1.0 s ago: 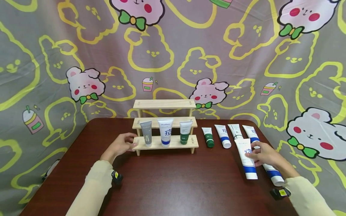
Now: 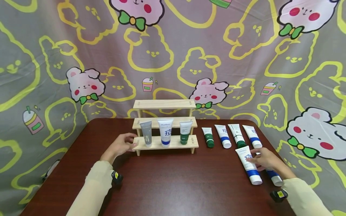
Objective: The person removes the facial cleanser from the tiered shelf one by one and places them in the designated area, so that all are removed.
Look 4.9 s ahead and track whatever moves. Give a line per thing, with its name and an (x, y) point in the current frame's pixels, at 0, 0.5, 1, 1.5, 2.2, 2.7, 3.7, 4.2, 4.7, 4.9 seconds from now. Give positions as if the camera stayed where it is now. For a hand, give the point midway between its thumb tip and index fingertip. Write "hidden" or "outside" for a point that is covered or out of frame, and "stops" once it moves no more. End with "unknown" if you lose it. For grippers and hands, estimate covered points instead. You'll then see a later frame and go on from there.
right hand: (249, 157) (251, 158) (253, 161) (253, 160) (221, 136) (197, 129) (185, 130) (185, 131) (187, 130) (189, 131)

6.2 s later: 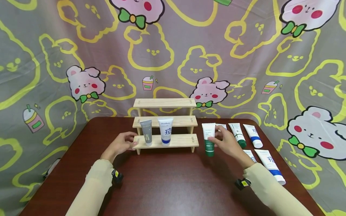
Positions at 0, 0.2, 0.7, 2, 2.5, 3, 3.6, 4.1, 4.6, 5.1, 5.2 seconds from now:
white and green cleanser tube: (209, 139) (211, 140) (217, 144) (230, 158) (233, 162) (235, 166) stops
right hand: (210, 135) (212, 135) (217, 137) (231, 151) (233, 155) (235, 159) (236, 163) (238, 157) (221, 147) (201, 137) (197, 135)

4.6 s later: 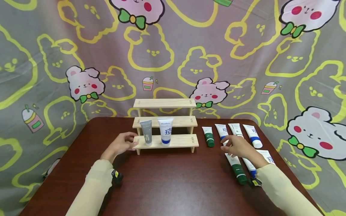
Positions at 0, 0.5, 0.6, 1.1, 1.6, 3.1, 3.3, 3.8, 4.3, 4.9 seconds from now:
white and blue cleanser tube: (165, 131) (165, 131) (165, 131) (165, 131) (165, 131) (165, 132) (166, 132) (168, 134) (176, 133) (184, 135)
right hand: (221, 147) (201, 137) (197, 135) (180, 130) (171, 130) (167, 133) (168, 134) (170, 133) (177, 132) (186, 133)

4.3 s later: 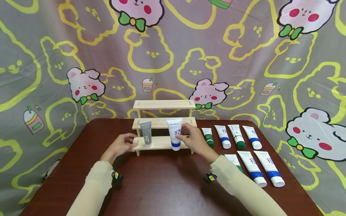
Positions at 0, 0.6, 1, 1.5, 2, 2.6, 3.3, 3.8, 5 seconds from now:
white and blue cleanser tube: (175, 134) (184, 136) (193, 137) (204, 142) (211, 147) (218, 158) (218, 165) (219, 169) (220, 168)
right hand: (176, 133) (185, 134) (194, 135) (206, 138) (213, 142) (218, 152) (218, 158) (220, 162) (182, 134)

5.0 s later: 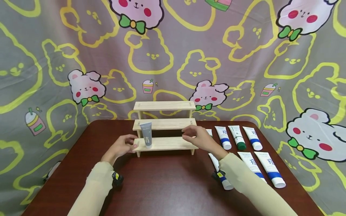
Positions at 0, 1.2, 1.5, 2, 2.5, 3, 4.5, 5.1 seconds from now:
gray cleanser tube: (147, 134) (147, 135) (147, 136) (157, 138) (170, 140) (181, 144) (203, 165) (202, 172)
right hand: (182, 135) (149, 134) (148, 136) (157, 136) (172, 137) (181, 141) (202, 160) (202, 165)

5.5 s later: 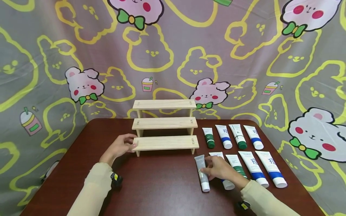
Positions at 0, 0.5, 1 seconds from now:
right hand: (202, 166) (204, 166) (202, 151)

